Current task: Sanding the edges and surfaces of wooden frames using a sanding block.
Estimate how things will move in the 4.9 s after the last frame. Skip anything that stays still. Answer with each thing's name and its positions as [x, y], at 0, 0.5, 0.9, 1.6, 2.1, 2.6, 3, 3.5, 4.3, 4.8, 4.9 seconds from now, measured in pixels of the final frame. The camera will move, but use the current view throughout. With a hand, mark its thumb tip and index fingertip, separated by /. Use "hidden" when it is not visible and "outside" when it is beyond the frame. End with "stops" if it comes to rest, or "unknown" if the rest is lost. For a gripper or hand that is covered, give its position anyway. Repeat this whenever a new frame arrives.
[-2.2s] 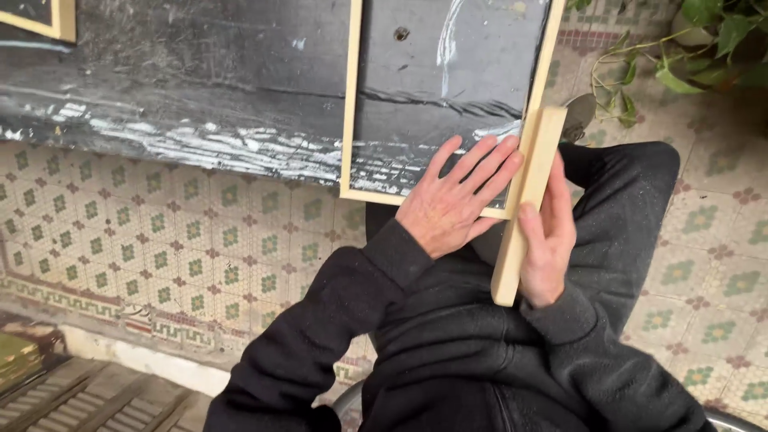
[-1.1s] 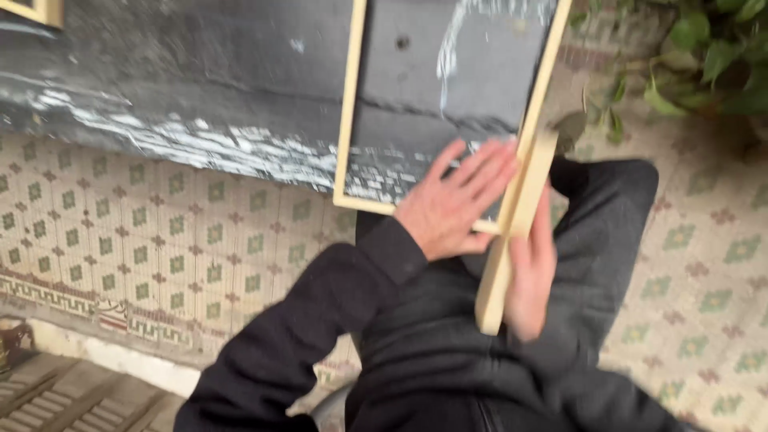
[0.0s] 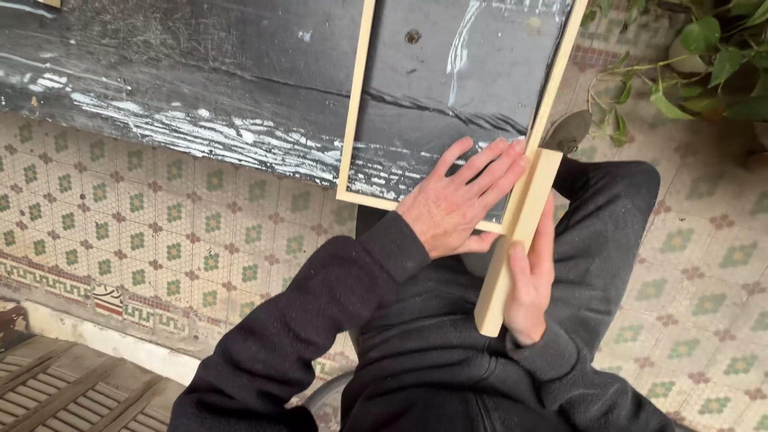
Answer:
light wooden rectangular frame: [454, 91] [460, 73] [457, 80] [446, 96] [443, 90] [439, 90] [445, 88] [443, 90] [457, 88] [462, 75] [461, 73]
long wooden sanding block: [518, 242] [544, 175] [531, 198] outside outside [591, 29] outside outside outside outside [571, 102]
left hand: [500, 241]/[522, 158] [493, 236]/[533, 135] [495, 243]/[527, 137] [481, 245]/[516, 152] [479, 244]/[506, 153] [475, 244]/[499, 153] [474, 243]/[501, 152] [473, 242]/[502, 151] [495, 236]/[528, 137] [499, 234]/[532, 128] [496, 236]/[532, 131]
right hand: [523, 225]/[556, 171] [546, 161]/[579, 110] [541, 172]/[573, 123] outside outside [584, 46]/outside outside outside outside [608, 8]/outside [581, 76]/[612, 23]

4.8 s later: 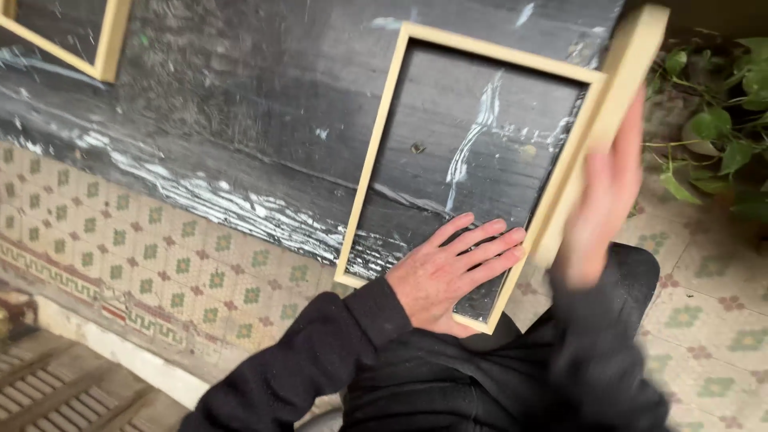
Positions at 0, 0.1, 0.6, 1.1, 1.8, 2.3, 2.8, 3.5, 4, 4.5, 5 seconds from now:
long wooden sanding block: [598, 138] [559, 226] [519, 309] [510, 324] [561, 122] [582, 102] [547, 305] [560, 204] [557, 201] [523, 289] [497, 319]
left hand: [484, 335]/[521, 244] [481, 336]/[521, 245] [483, 340]/[517, 246] [483, 336]/[524, 249] [466, 330]/[501, 242] [473, 334]/[511, 247] [470, 336]/[501, 252] [471, 330]/[502, 264] [471, 335]/[501, 269] [477, 333]/[500, 266] [482, 328]/[500, 262]
right hand: [596, 153]/[635, 98] [567, 209]/[603, 157] [527, 293]/[562, 249] [512, 307]/[542, 262] [567, 125]/[569, 94] [584, 94]/[611, 56] [567, 304]/[575, 255] [551, 209]/[594, 166] [537, 224]/[577, 179] [522, 278]/[567, 231] [492, 315]/[530, 278]

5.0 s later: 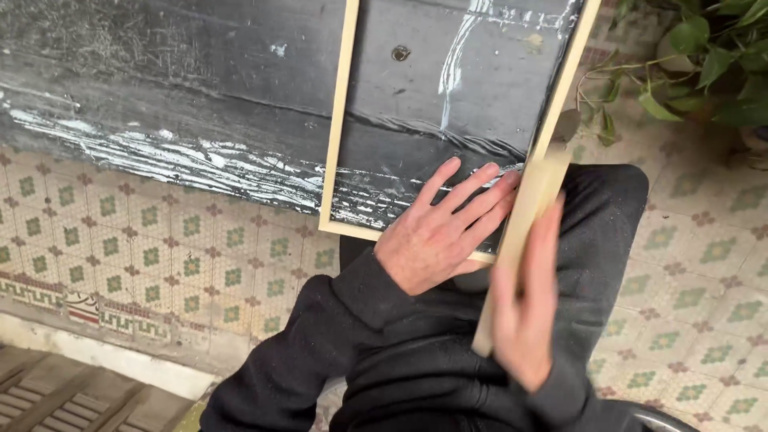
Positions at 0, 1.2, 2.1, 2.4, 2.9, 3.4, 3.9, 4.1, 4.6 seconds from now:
light wooden rectangular frame: [442, 103] [446, 99] [453, 106] [456, 93] [453, 90] [449, 143] [401, 154] [393, 139] [390, 136]
long wooden sanding block: [518, 250] [593, 35] outside [720, 39] [619, 241] [652, 272] [563, 263] [552, 241] [556, 226]
left hand: [497, 266]/[514, 188] [493, 270]/[515, 195] [488, 275]/[516, 196] [466, 269]/[500, 174] [413, 13]/outside outside [259, 136]/[242, 122] [250, 124]/[235, 113] [487, 269]/[526, 202]
right hand: [511, 247]/[553, 198] [597, 24]/outside outside [704, 44]/outside [627, 234]/[654, 203] [679, 262]/[693, 219] [595, 264]/[582, 194] [579, 242]/[579, 174] [579, 234]/[592, 172]

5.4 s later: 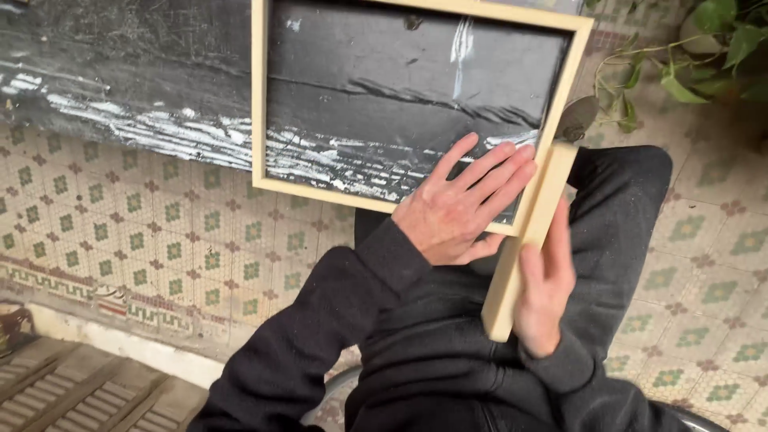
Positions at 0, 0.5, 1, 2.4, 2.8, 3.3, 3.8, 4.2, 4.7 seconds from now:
light wooden rectangular frame: [408, 106] [407, 100] [402, 105] [400, 120] stops
long wooden sanding block: [529, 240] [573, 122] [585, 91] [537, 219] [545, 226] [556, 175] [582, 79] [547, 159] [585, 56]
left hand: [503, 233]/[529, 161] [504, 234]/[530, 160] [497, 238]/[526, 161] [491, 237]/[513, 168] [486, 241]/[500, 170] [485, 244]/[496, 173] [484, 242]/[501, 172] [486, 241]/[504, 171] [495, 240]/[523, 162]
right hand: [537, 222]/[570, 174] [574, 118]/[611, 61] [582, 105]/[615, 42] [536, 198]/[569, 144] [539, 208]/[568, 150] [545, 171]/[585, 105] [576, 94]/[615, 25] [546, 158]/[581, 95] [577, 74]/[616, 11]

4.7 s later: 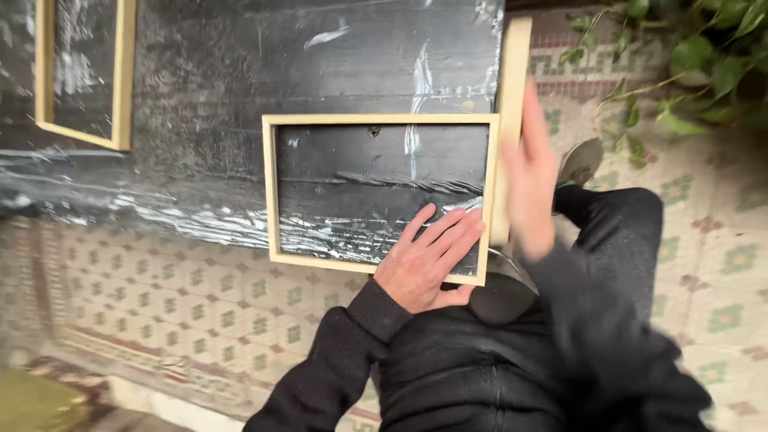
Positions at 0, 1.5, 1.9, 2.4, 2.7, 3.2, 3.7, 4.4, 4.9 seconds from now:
light wooden rectangular frame: [379, 194] [376, 179] [381, 186] [379, 186] [377, 191] [377, 186] stops
long wooden sanding block: [510, 130] [497, 254] [493, 262] [485, 270] [509, 205] [479, 286] [488, 242] [615, 245] [630, 262]
left hand: [472, 286]/[478, 217] [477, 289]/[477, 212] [476, 286]/[478, 216] [477, 290]/[477, 217] [472, 289]/[476, 215] [474, 290]/[474, 216] [472, 288]/[475, 217] [462, 290]/[472, 223] [474, 274]/[472, 250]
right hand: [505, 145]/[527, 94] [494, 257]/[523, 210] [486, 259]/[517, 209] [481, 273]/[498, 229] [503, 221]/[527, 170] [480, 279]/[497, 232] [486, 251]/[490, 210] [607, 255]/[643, 215] [623, 270]/[656, 234]

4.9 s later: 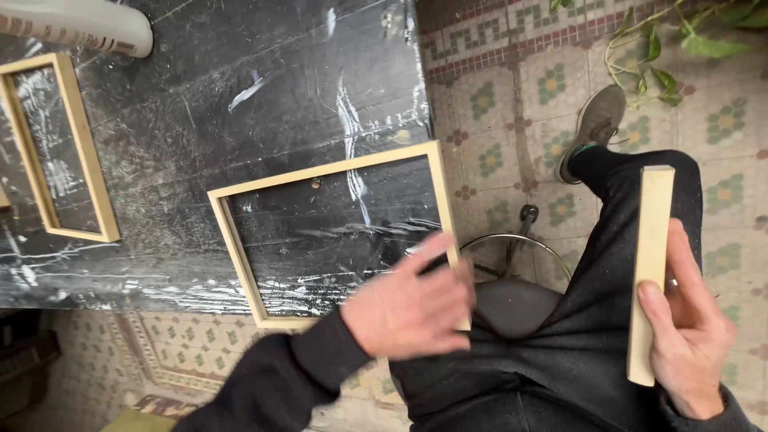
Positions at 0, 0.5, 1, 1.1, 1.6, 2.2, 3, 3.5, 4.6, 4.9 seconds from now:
light wooden rectangular frame: [346, 242] [346, 242] [418, 253] [399, 226] [386, 189] [387, 195] [393, 202] [395, 209] [390, 202] [385, 201]
long wooden sanding block: [649, 274] [672, 270] [650, 290] [614, 301] [504, 293] [502, 276] [487, 228] [482, 231] [476, 233] [481, 217]
left hand: [460, 326]/[454, 298] [363, 152]/[334, 95] [318, 209]/[309, 200] [303, 207]/[293, 202] [294, 199]/[282, 199] [455, 330]/[449, 321] [470, 322]/[465, 273] [470, 320]/[458, 267] [477, 320]/[459, 267] [470, 322]/[458, 266]
right hand: [642, 285]/[676, 234] [663, 281]/[702, 227] [674, 297]/[678, 221] [635, 309]/[630, 229] [519, 306]/[514, 231] [517, 292]/[513, 218] [478, 240]/[504, 184] [470, 249]/[497, 190] [473, 264]/[496, 201] [480, 230]/[501, 176]

